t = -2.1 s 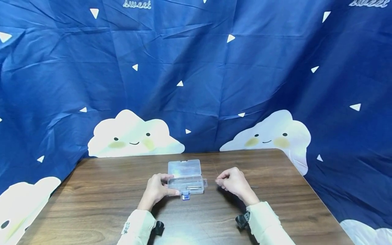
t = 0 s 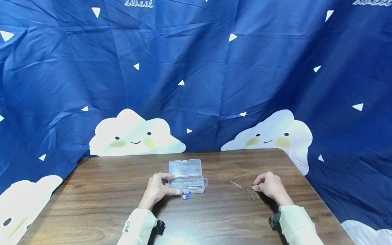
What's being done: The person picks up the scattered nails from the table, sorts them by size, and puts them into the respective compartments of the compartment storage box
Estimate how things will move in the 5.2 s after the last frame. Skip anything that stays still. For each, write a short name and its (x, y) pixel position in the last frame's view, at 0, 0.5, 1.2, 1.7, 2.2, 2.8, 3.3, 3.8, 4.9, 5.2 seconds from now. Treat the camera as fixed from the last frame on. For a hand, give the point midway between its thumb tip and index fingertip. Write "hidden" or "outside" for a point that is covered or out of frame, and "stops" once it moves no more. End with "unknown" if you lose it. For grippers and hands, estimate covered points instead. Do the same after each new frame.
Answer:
thin silver nail: (251, 186) (249, 185) (240, 179) (231, 176) (218, 175) (205, 175) (199, 176) (190, 177) hidden hidden
right hand: (258, 187) (259, 187) (249, 181) (239, 177) (227, 176) (213, 176) (207, 175) (199, 177) (208, 176) (214, 176)

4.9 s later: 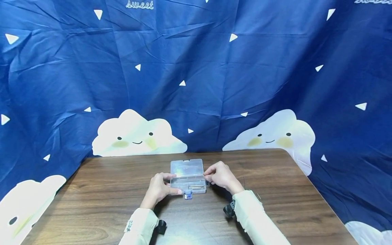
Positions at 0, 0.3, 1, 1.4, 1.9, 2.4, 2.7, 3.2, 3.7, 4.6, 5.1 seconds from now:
thin silver nail: hidden hidden hidden hidden hidden hidden hidden (247, 178) (252, 181) (238, 179) (229, 177)
right hand: (209, 176) (216, 176) (234, 175) (242, 178) (247, 182) (247, 181) (246, 182) (250, 181) (260, 180) (248, 178) (240, 177)

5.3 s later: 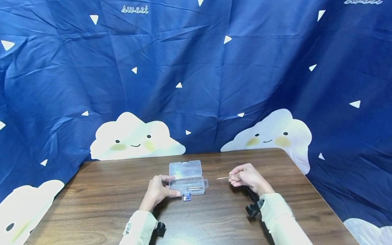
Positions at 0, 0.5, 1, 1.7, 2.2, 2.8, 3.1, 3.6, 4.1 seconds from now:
thin silver nail: (223, 178) (212, 177) (202, 177) (189, 181) (190, 181) hidden hidden hidden hidden
right hand: (234, 177) (222, 176) (213, 175) (199, 178) (200, 178) (211, 178) (220, 178) (234, 180) (242, 183)

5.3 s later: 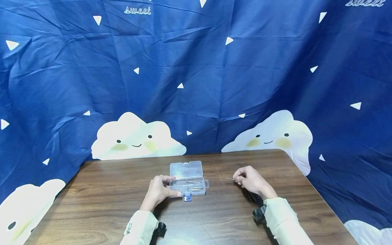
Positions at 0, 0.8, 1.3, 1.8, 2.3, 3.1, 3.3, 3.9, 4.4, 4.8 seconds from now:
thin silver nail: (231, 179) (216, 177) (205, 179) (195, 182) (191, 181) (193, 184) (193, 183) hidden hidden hidden
right hand: (240, 179) (224, 175) (214, 177) (204, 182) (201, 182) (202, 183) (202, 181) (218, 180) (233, 181) (242, 183)

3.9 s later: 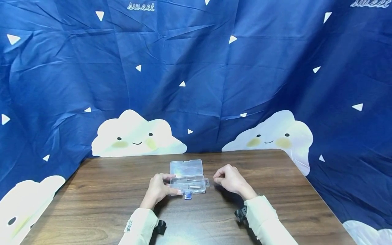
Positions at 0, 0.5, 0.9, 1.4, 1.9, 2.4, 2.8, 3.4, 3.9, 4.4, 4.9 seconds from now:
thin silver nail: hidden hidden hidden hidden hidden (251, 187) (244, 185) (229, 180) (217, 178) (206, 176) (197, 178)
right hand: (219, 179) (234, 180) (243, 183) (252, 187) (256, 188) (259, 182) (250, 177) (239, 177) (227, 176) (216, 175) (207, 175)

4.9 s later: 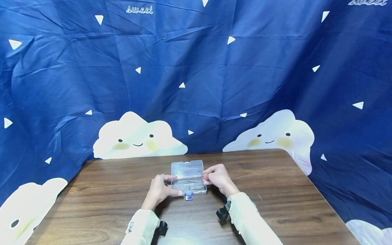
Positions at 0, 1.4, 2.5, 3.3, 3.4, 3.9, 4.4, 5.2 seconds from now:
short silver nail: hidden hidden hidden hidden hidden (225, 186) (213, 182) (187, 183)
right hand: (208, 176) (215, 178) (241, 191) (244, 192) (245, 191) (233, 186) (222, 183) (194, 183)

